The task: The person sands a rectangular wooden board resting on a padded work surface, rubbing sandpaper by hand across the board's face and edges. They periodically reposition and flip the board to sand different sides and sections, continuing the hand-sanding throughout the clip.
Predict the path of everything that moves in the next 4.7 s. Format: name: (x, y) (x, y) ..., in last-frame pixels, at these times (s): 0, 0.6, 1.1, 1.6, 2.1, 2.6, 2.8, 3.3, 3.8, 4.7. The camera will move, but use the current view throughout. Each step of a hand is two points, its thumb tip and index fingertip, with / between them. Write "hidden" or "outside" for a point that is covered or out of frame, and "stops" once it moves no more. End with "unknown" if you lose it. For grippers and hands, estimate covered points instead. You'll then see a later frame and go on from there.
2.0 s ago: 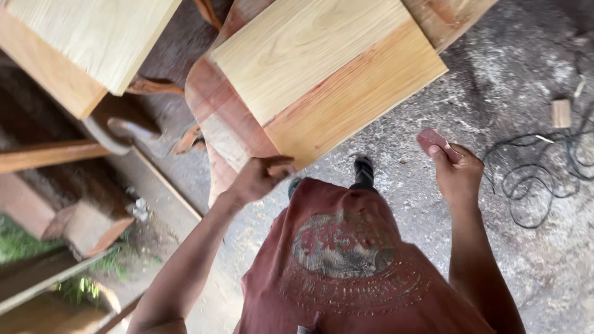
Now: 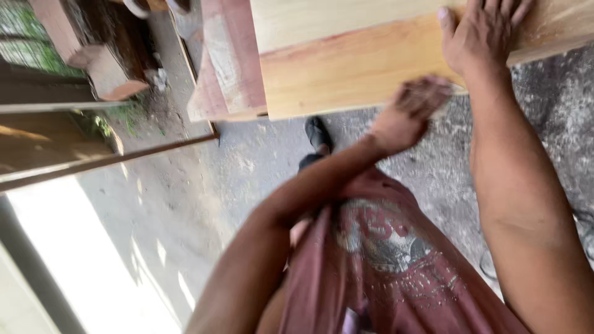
two-tone rectangular wooden board: hidden (368, 17) (373, 13) (375, 15) (382, 17) (385, 15) (386, 21) (381, 27) (378, 23) (377, 3)
folded reddish sandpaper: (429, 93) (405, 73) (420, 61) (316, 62) (278, 32) outside outside outside outside (378, 127)
left hand: (392, 123)/(413, 100) (375, 105)/(396, 84) (392, 84)/(408, 57) (324, 69)/(330, 40) (311, 47)/(323, 19) outside outside outside outside (319, 123)/(302, 96)

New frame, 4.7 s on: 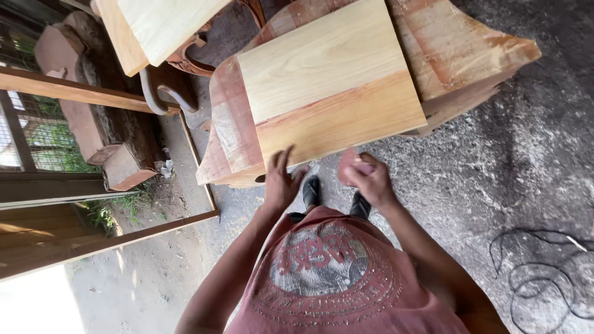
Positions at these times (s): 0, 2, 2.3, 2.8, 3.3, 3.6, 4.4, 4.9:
two-tone rectangular wooden board: (329, 82) (342, 97) (342, 95) (342, 95) (343, 94) (341, 93) (340, 103) (336, 108)
folded reddish sandpaper: (351, 167) (324, 129) (414, 76) (421, 102) (352, 139) (442, 82) (446, 92) (461, 127)
left hand: (303, 174)/(287, 154) (285, 95)/(278, 81) stops
right hand: (349, 171)/(351, 169) (313, 128)/(317, 121) (384, 97)/(386, 90) (389, 109)/(401, 95) (339, 134)/(339, 127) (396, 110)/(393, 102) (400, 114)/(404, 102) (426, 133)/(427, 127)

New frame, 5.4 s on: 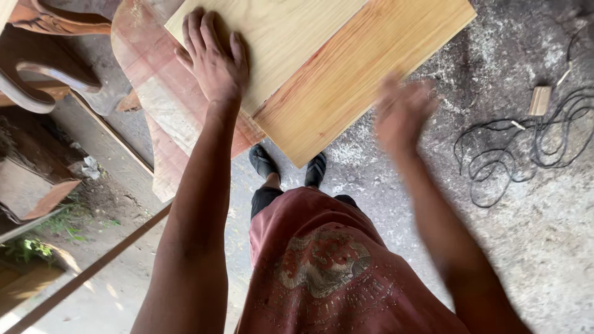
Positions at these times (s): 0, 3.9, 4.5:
two-tone rectangular wooden board: (318, 48) (322, 21) (323, 19)
folded reddish sandpaper: (405, 93) (298, 83) outside
right hand: (403, 79)/(405, 72) (306, 68)/(305, 48) outside

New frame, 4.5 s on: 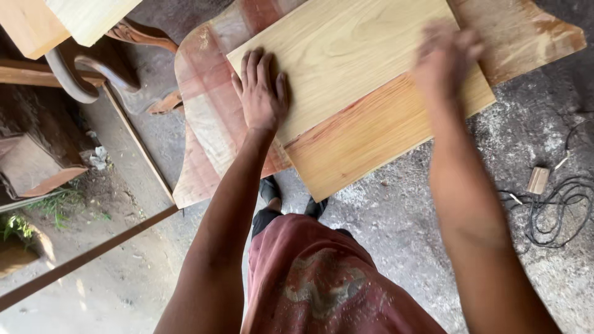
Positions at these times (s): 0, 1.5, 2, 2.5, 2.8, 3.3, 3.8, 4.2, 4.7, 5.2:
two-tone rectangular wooden board: (362, 80) (339, 72) (351, 73) (356, 75) (363, 74) (360, 74) (361, 71) (369, 76) (364, 73) (365, 72)
folded reddish sandpaper: (444, 41) (313, 165) (266, 104) (271, 84) (304, 20) outside outside outside outside (319, 3)
left hand: (282, 75)/(269, 55) (292, 138)/(311, 139) (287, 126)/(284, 92) (280, 99)/(284, 76) (309, 46)/(315, 23) (302, 39)/(307, 17) outside outside (325, 15)/outside (327, 19)/outside
right hand: (406, 55)/(403, 49) (309, 143)/(316, 132) (369, 73)/(387, 43) (369, 75)/(387, 46) stops

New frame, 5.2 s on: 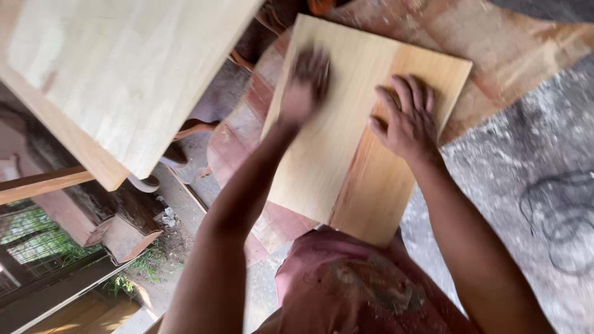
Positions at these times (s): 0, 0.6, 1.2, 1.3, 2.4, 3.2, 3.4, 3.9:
two-tone rectangular wooden board: (365, 125) (361, 129) (359, 128) (359, 127) (354, 131) (355, 124) (353, 129) (348, 122)
folded reddish sandpaper: (312, 67) (292, 138) (318, 139) (327, 118) (361, 204) (411, 95) (344, 189) (343, 193)
left hand: (322, 78)/(322, 57) (310, 125)/(316, 110) (318, 132)/(333, 121) (331, 123)/(344, 107) (333, 224)/(327, 213) (291, 146)/(256, 139) (288, 144)/(254, 136) (285, 141)/(252, 135)
right hand: (370, 120)/(379, 89) (370, 118)/(380, 89) (384, 107)/(390, 85) (386, 106)/(392, 85) (367, 225)/(365, 216) (386, 108)/(387, 97) (342, 182)/(339, 176) (351, 168)/(346, 163)

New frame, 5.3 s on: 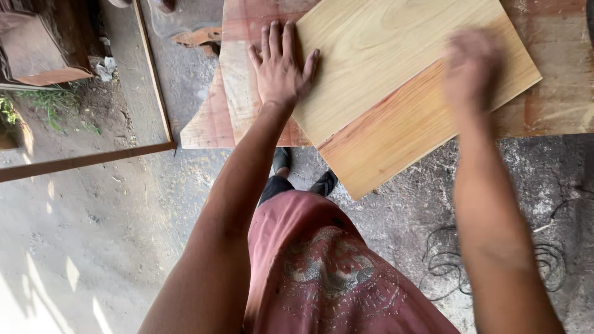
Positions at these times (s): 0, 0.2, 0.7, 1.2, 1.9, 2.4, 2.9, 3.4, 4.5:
two-tone rectangular wooden board: (408, 74) (403, 77) (406, 82) (396, 85) (392, 87) (394, 91) (398, 84) (404, 79) (404, 71)
folded reddish sandpaper: (473, 48) (359, 119) (335, 154) (360, 184) (501, 106) (460, 136) (411, 142) (357, 139) (510, 25)
right hand: (426, 58)/(421, 55) (363, 108)/(361, 106) (348, 135)/(349, 127) (402, 154)/(399, 145) (462, 119)/(460, 111) (450, 133)/(446, 126) (420, 135)/(420, 124) (386, 118)/(390, 108) (443, 51)/(444, 39)

